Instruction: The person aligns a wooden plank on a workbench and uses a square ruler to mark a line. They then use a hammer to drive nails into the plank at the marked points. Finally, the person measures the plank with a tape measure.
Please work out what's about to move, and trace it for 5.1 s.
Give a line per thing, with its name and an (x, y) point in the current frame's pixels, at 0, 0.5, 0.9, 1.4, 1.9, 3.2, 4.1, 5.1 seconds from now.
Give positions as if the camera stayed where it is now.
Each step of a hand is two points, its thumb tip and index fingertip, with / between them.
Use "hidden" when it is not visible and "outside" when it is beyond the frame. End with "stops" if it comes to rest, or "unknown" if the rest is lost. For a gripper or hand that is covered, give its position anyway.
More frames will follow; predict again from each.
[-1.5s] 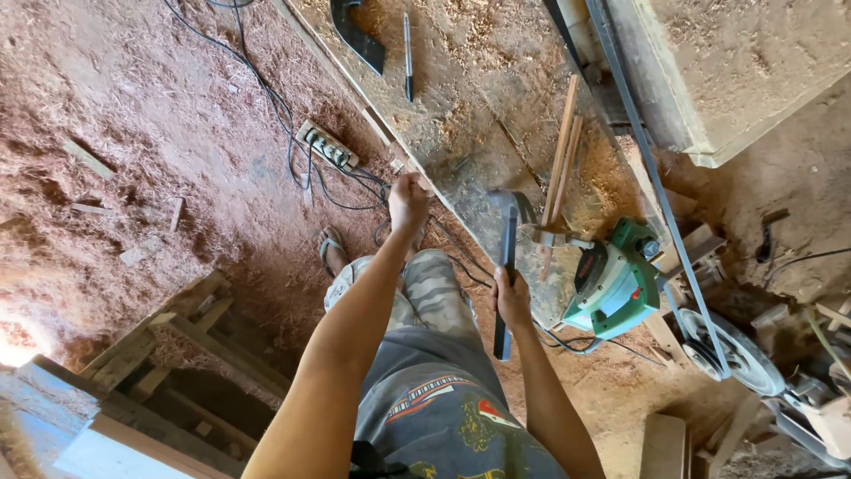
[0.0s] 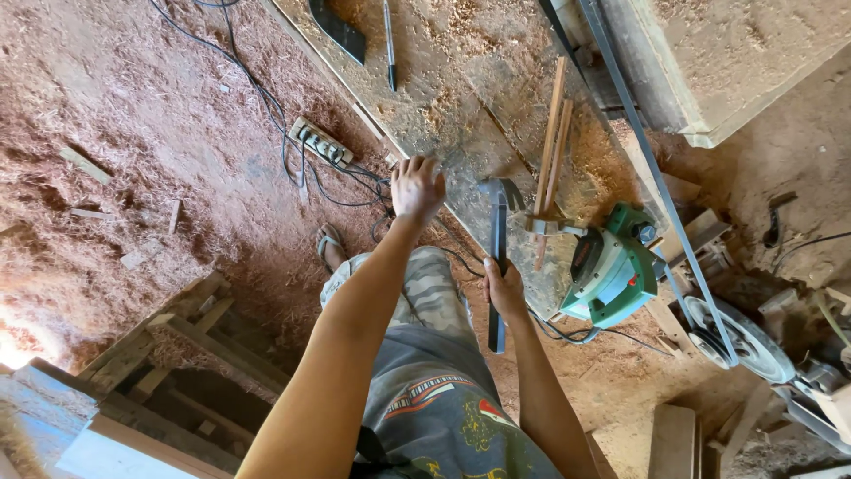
claw hammer with black handle: (499, 249) (498, 247) (499, 246) (493, 238) (482, 218) (502, 237) (501, 240) (148, 417)
left hand: (443, 171)/(439, 161) (447, 170)/(432, 174) (448, 168)/(432, 172) (447, 164)/(433, 170) (446, 166)/(431, 170) (449, 165)/(449, 165) (458, 175)/(455, 164) (212, 407)/(204, 398)
right hand: (489, 256)/(486, 270) (489, 257)/(487, 271) (488, 256)/(488, 270) (485, 249)/(485, 261) (475, 231)/(483, 241) (493, 245)/(489, 259) (484, 253)/(489, 265) (179, 436)/(179, 425)

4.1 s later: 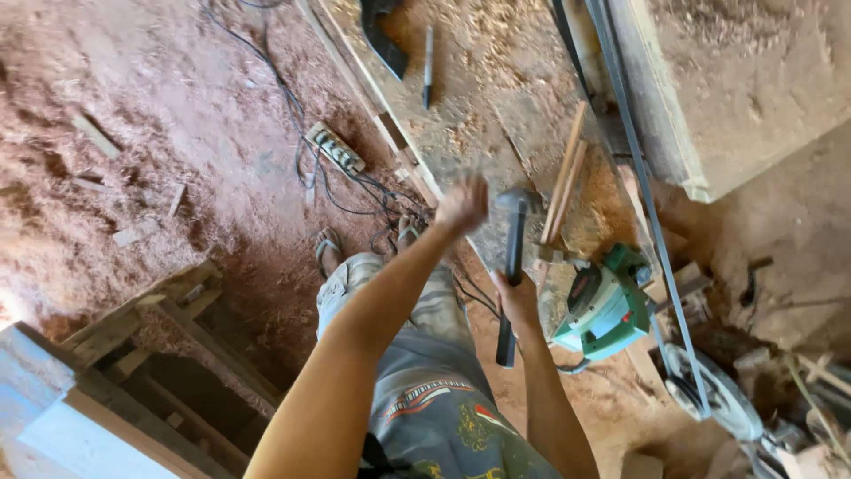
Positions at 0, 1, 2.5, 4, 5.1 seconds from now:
claw hammer with black handle: (513, 259) (145, 390) (149, 434) (117, 443) (121, 457)
small metal nail: hidden (202, 377) (88, 457) (110, 435) (99, 433)
left hand: (479, 193)/(476, 182) (203, 391)/(196, 380) (73, 463)/(74, 464) (101, 436)/(95, 440) (155, 432)/(100, 455)
right hand: (495, 270)/(499, 282) (170, 414)/(172, 403) (165, 454)/(177, 441) (138, 464)/(146, 443) (139, 475)/(143, 455)

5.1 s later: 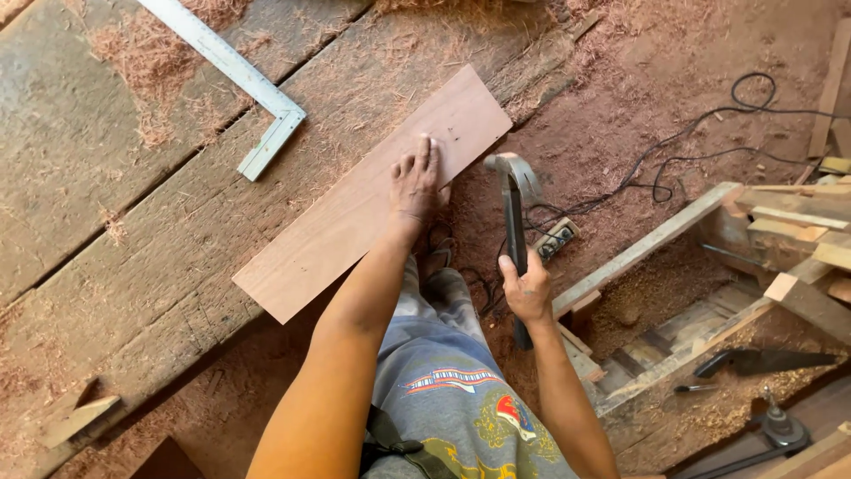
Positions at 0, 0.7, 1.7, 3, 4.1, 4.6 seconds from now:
claw hammer with black handle: (516, 233) (496, 235) (495, 191) (482, 174) (480, 178) (523, 299)
left hand: (445, 187)/(432, 137) (444, 185)/(435, 139) (443, 187)/(431, 137) (442, 187)/(430, 136) (440, 187)/(427, 136) (425, 196)/(424, 162)
right hand: (503, 256)/(512, 249) (498, 222)/(483, 226) (487, 221)/(499, 201) (480, 201)/(486, 203) (474, 206)/(484, 205) (516, 318)/(524, 318)

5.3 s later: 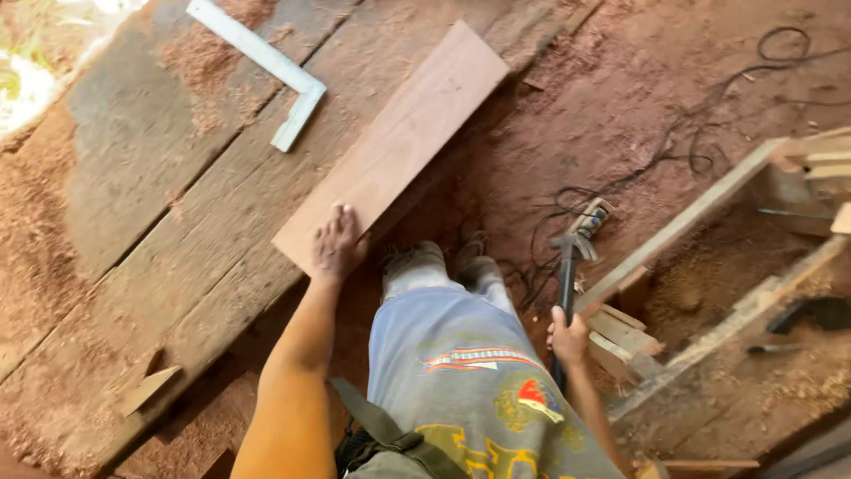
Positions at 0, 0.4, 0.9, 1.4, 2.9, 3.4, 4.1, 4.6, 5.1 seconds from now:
claw hammer with black handle: (565, 290) (483, 282) (394, 305) (355, 302) (428, 323) (436, 329) (413, 321) (342, 264) (343, 264)
left hand: (367, 230)/(348, 201) (346, 254)/(338, 225) (341, 255)/(336, 228) (350, 259)/(341, 227) (316, 216)/(318, 210) (321, 220)/(323, 214) (322, 220)/(324, 214) (318, 225)/(320, 219) (316, 228)/(319, 220)
right hand: (555, 305)/(557, 321) (479, 304)/(479, 315) (399, 279)/(383, 289) (369, 278)/(349, 286) (436, 306)/(419, 313) (444, 311)/(427, 317) (415, 303)/(401, 309) (345, 299)/(358, 282) (344, 297)/(359, 284)

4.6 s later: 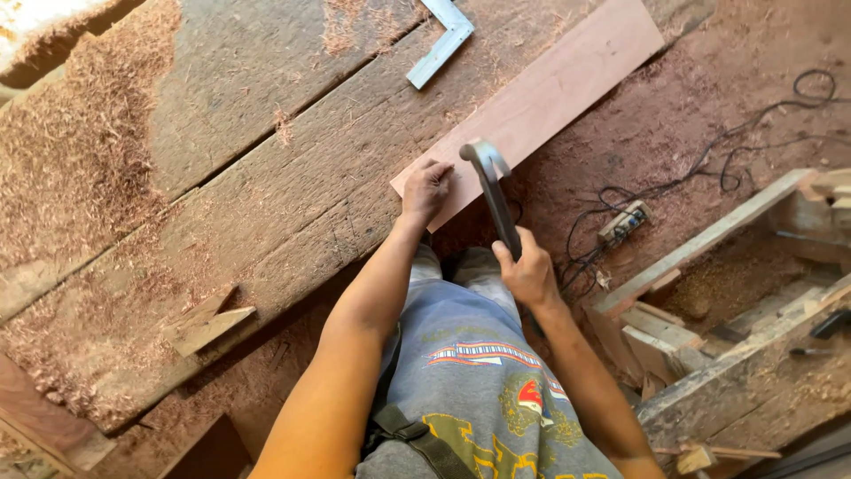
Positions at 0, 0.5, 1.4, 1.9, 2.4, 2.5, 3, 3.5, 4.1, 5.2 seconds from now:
claw hammer with black handle: (497, 206) (489, 208) (500, 207) (502, 189) (520, 201) (525, 218) (484, 202) (498, 201) (522, 204) (632, 141)
left hand: (450, 168)/(452, 162) (447, 171)/(452, 162) (444, 205)/(431, 170) (443, 204)/(432, 170) (443, 203)/(432, 168) (443, 204)/(432, 169) (445, 204)/(433, 171) (446, 203)/(434, 170) (445, 212)/(436, 166) (517, 159)/(514, 101)
right hand: (498, 243)/(509, 227) (486, 243)/(497, 233) (492, 243)/(502, 227) (491, 227)/(502, 215) (500, 236)/(508, 227) (498, 240)/(507, 232) (481, 229)/(493, 221) (486, 233)/(497, 227) (517, 231)/(527, 228) (653, 134)/(654, 142)

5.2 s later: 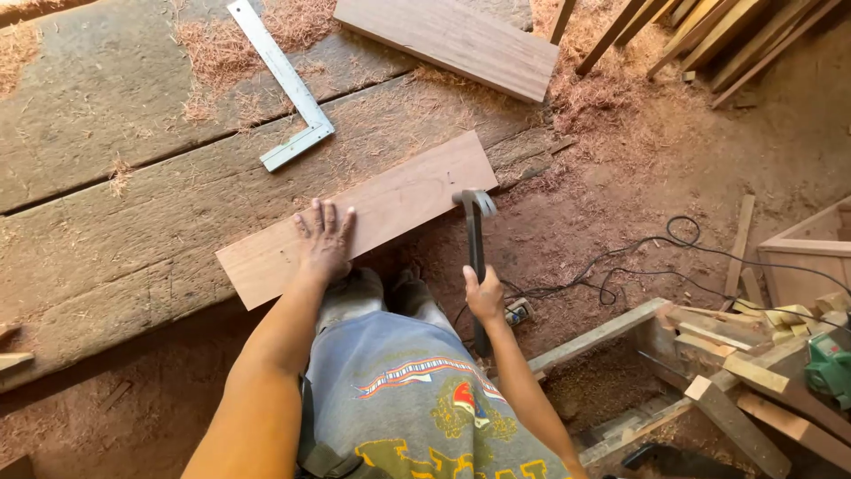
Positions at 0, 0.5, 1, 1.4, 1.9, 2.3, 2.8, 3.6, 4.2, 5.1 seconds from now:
claw hammer with black handle: (476, 259) (484, 302) (512, 271) (513, 185) (482, 134) (501, 154) stops
light pinkish wooden plank: (359, 220) (360, 219) (318, 225) (304, 215) (314, 208) (317, 215) (321, 216) (198, 222) stops
darker brown wooden plank: (447, 37) (447, 37) (447, 37) (447, 37) (447, 37) (448, 43) (461, 36) (368, 222) (312, 223) (343, 222)
left hand: (345, 259)/(351, 207) (363, 264)/(353, 195) (312, 267)/(323, 200) (300, 254)/(279, 210) (377, 252)/(336, 224) (384, 243)/(343, 245) (379, 230)/(353, 232) (218, 229)/(234, 218) (204, 235)/(208, 237) (218, 260)/(218, 259)
right hand: (466, 265)/(473, 270) (469, 323)/(473, 334) (492, 281)/(502, 283) (514, 205)/(531, 186) (506, 119)/(514, 100) (547, 73)/(547, 71) (543, 60)/(549, 76) (479, 203)/(476, 207) (437, 191)/(442, 184) (437, 199)/(439, 187)

